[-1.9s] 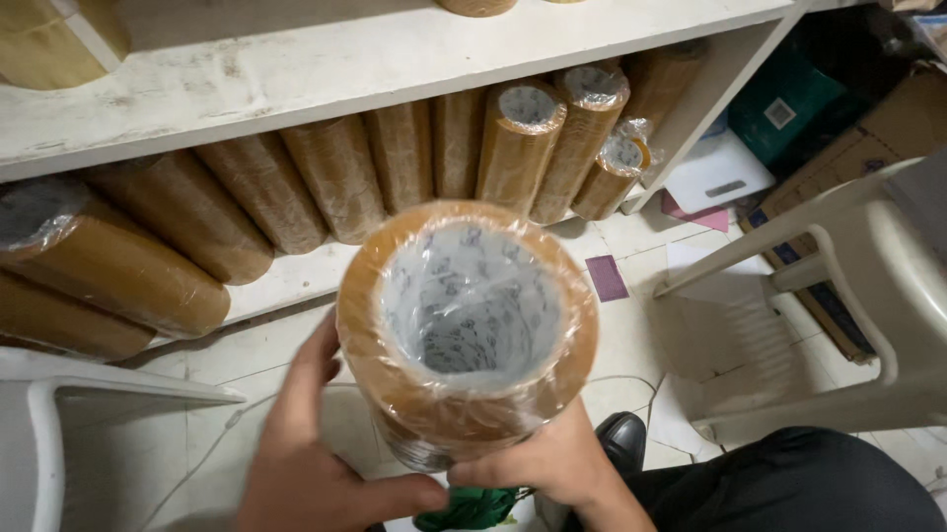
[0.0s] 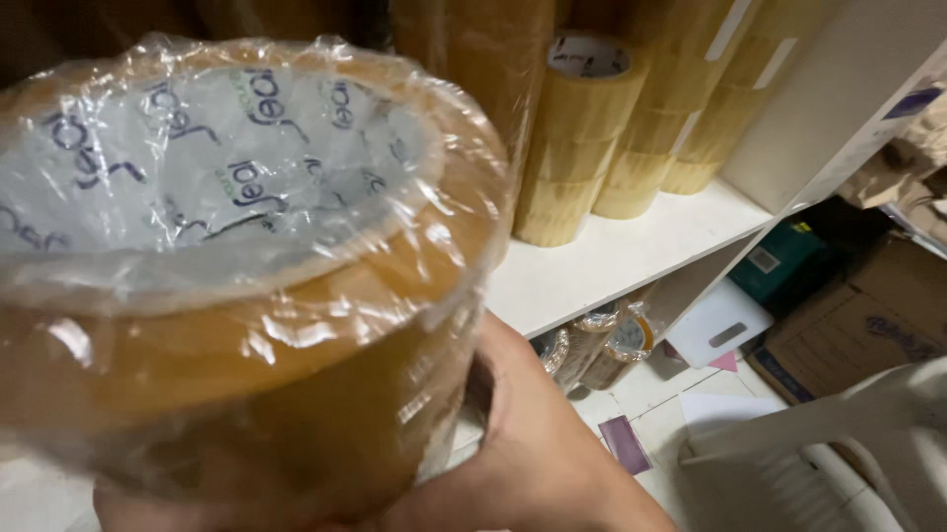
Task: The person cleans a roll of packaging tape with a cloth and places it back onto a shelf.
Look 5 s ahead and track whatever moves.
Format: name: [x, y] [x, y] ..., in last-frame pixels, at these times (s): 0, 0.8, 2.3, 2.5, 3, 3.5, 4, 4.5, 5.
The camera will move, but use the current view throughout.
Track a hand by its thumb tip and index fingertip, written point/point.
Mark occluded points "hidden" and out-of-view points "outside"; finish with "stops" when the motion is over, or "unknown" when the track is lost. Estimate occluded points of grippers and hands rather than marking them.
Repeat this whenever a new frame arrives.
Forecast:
wrapped stack of brown tape rolls: [252, 325] [297, 227] [311, 160] [307, 155] [310, 156] [309, 151] [317, 141] [300, 143] [281, 141]
left hand: outside/[324, 433] [334, 343]/[278, 240] [290, 227]/[228, 130] [286, 212]/[243, 128] [318, 194]/[258, 137] [317, 181]/[255, 118] [335, 177]/[263, 118] [270, 226]/[238, 174] [234, 223]/[191, 174]
right hand: [361, 525]/[346, 323] [316, 363]/[350, 193] [334, 266]/[347, 180] [337, 255]/[356, 160] [349, 236]/[374, 143] [328, 211]/[366, 122] [340, 202]/[375, 127] [293, 222]/[395, 133] [261, 225]/[389, 142]

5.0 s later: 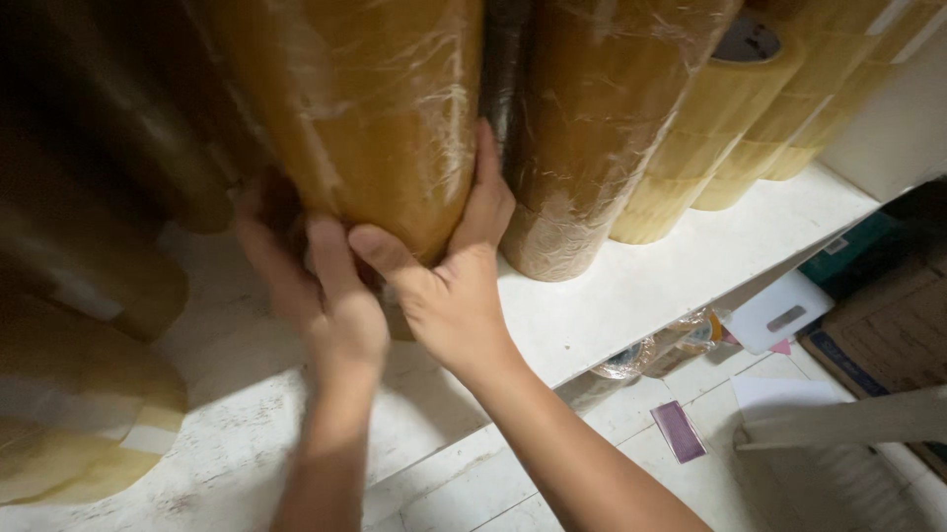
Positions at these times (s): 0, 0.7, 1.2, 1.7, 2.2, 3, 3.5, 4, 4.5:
wrapped stack of brown tape rolls: [377, 140] [274, 176] [205, 188] [150, 163] [96, 123] [72, 107] [59, 119] [122, 213] [225, 361]
left hand: [327, 235]/[272, 180] [352, 236]/[154, 219] [305, 265]/[59, 186] [278, 231]/outside [235, 170]/outside [244, 190]/[42, 144] [244, 196]/[32, 156] [235, 296]/[95, 228] [325, 438]/[320, 420]
right hand: [369, 241]/[493, 136] [348, 315]/[415, 208] [293, 348]/[345, 238] [285, 334]/[325, 248] [223, 273]/[267, 188] [247, 290]/[265, 234] [227, 309]/[268, 245] [335, 368]/[347, 283] [392, 410]/[386, 364]

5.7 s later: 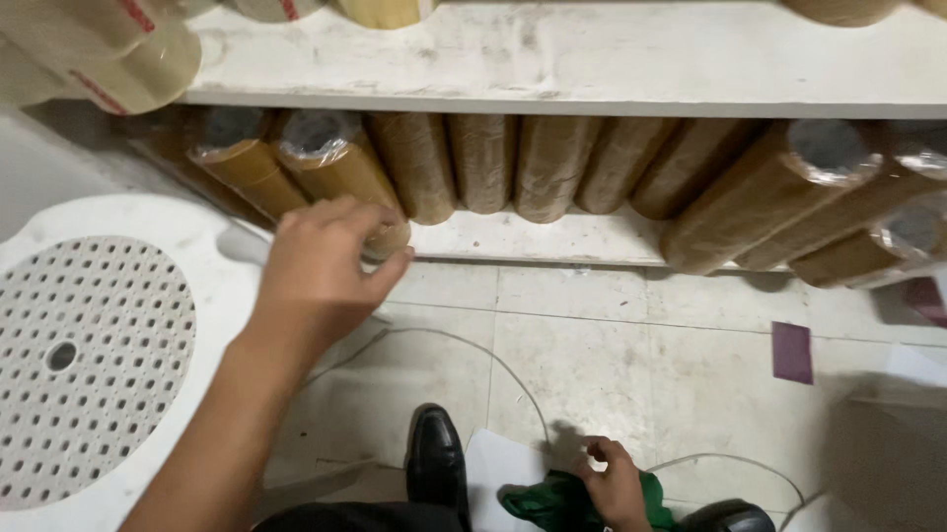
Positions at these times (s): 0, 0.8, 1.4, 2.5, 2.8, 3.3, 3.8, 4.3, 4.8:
wrapped stack of brown tape rolls: [762, 195] [785, 182] [706, 226] [541, 356] [564, 370] [546, 373] [556, 400] [545, 410] [560, 412]
green cloth: [570, 502] [604, 500] [579, 497] [624, 405] [642, 434] [629, 423] [636, 420] [618, 408] [628, 406]
left hand: [410, 261]/[395, 237] [778, 246]/[815, 177] [744, 280]/[722, 264] [580, 394]/[556, 385] [609, 403]/[581, 397] [595, 410]/[558, 402] [598, 452]/[567, 446] [591, 411]/[555, 442] [603, 402]/[569, 440]
right hand: [579, 468]/[583, 452] [558, 495]/[563, 472] [594, 524]/[600, 483] [619, 460]/[656, 407] [603, 426]/[620, 408] [606, 414]/[642, 390] [609, 429]/[641, 409] [605, 432]/[625, 406] [597, 432]/[626, 409]

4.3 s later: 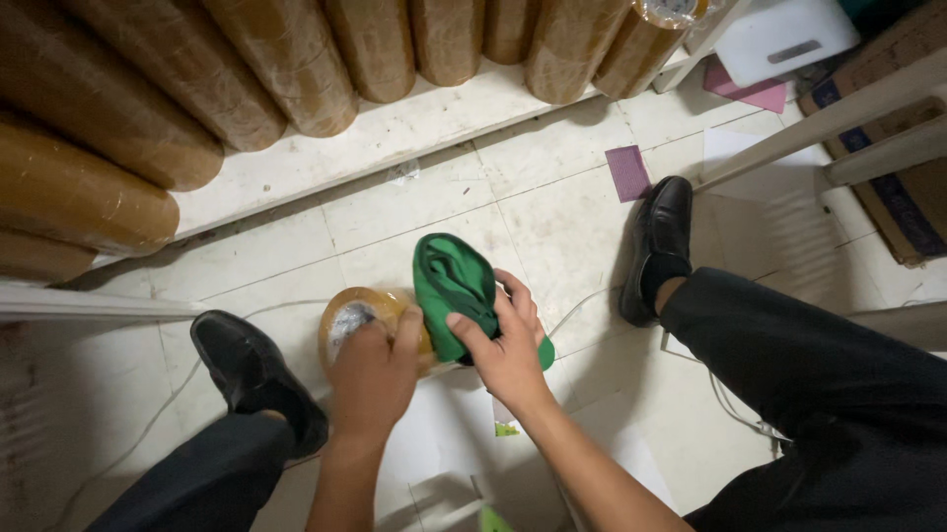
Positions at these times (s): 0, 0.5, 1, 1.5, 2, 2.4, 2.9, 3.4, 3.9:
wrapped stack of brown tape rolls: [388, 334] [405, 329] [427, 321] [420, 324] [403, 323] [419, 327] [410, 334] [400, 326] [395, 329]
green cloth: [459, 296] [465, 289] [521, 313] [505, 325] [448, 299] [498, 325] [460, 318] [470, 312] [456, 301]
left hand: [424, 312]/[410, 361] [427, 296]/[423, 352] [434, 296]/[426, 353] [388, 287]/[424, 338] [398, 278]/[419, 325] [392, 287]/[407, 324] [393, 309]/[388, 325] [397, 291]/[410, 332] [403, 309]/[396, 316]
right hand: [450, 327]/[470, 291] [440, 331]/[471, 293] [506, 304]/[510, 301] [489, 323]/[506, 323] [434, 331]/[459, 295] [478, 330]/[503, 332] [437, 330]/[466, 315] [444, 325]/[476, 323] [430, 326]/[462, 303]

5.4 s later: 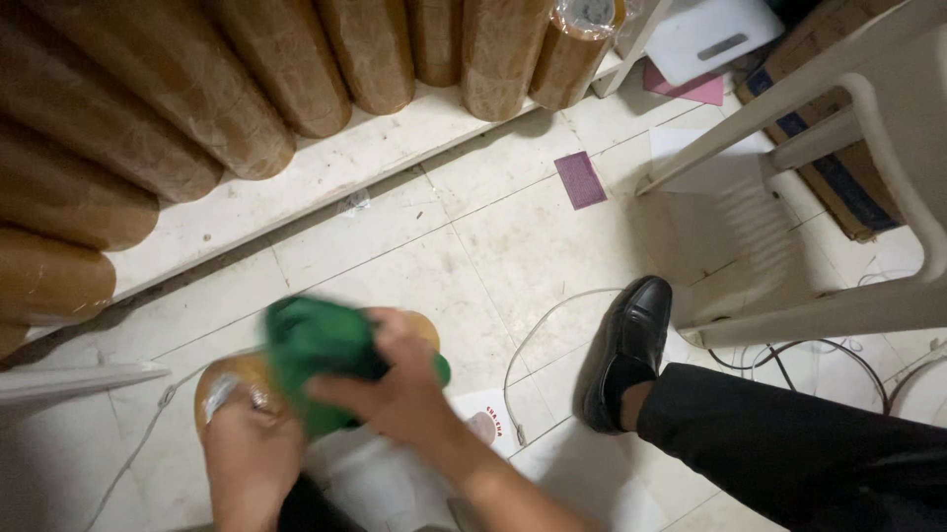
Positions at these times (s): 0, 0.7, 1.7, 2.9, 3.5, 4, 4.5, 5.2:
wrapped stack of brown tape rolls: [303, 381] [299, 365] [328, 344] [323, 332] [332, 334] [340, 327] [348, 309] [317, 353]
green cloth: [329, 359] [373, 303] [213, 332] [421, 281] [407, 301] [343, 284] [462, 297] [386, 294]
left hand: [295, 405]/[283, 418] [346, 380]/[312, 409] [269, 367]/[258, 345] [273, 340]/[267, 387] [272, 346]/[289, 370] [301, 355]/[314, 375] [367, 361]/[343, 377] [294, 360]/[294, 388]
right hand: [321, 393]/[350, 335] [352, 327]/[373, 291] [236, 398]/[260, 315] [401, 289]/[423, 268] [389, 325]/[411, 290] [330, 339]/[368, 300] [442, 302]/[454, 298] [374, 319]/[397, 296]

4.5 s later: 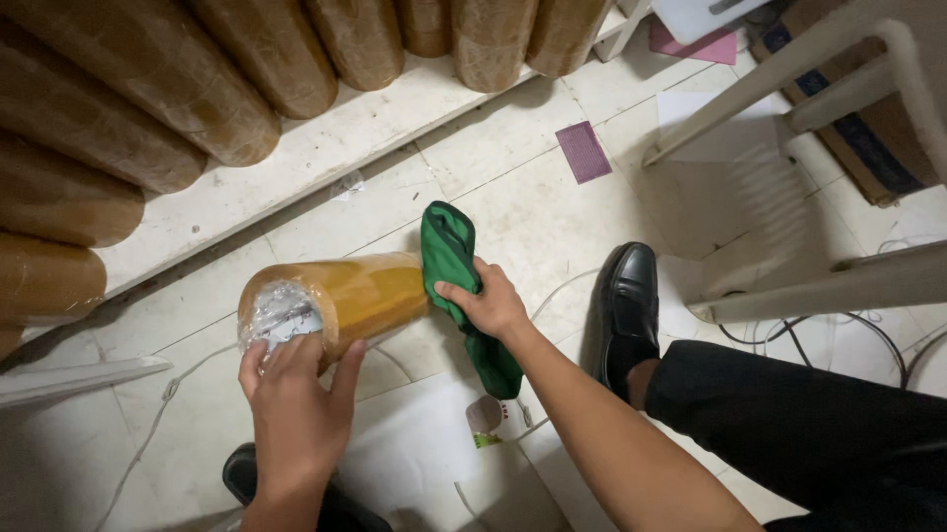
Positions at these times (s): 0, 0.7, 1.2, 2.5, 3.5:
wrapped stack of brown tape rolls: [337, 303] [310, 348] [320, 332] [331, 321] [329, 335]
green cloth: [459, 284] [378, 284] [279, 274] [427, 265] [274, 286]
left hand: [360, 356]/[335, 373] [286, 357]/[288, 385] [276, 343]/[269, 382] [318, 345]/[296, 389] [253, 355]/[281, 358]
right hand: [437, 291]/[451, 285] [367, 312]/[391, 285] [279, 344]/[304, 279] [415, 290]/[431, 261] [295, 344]/[316, 280]

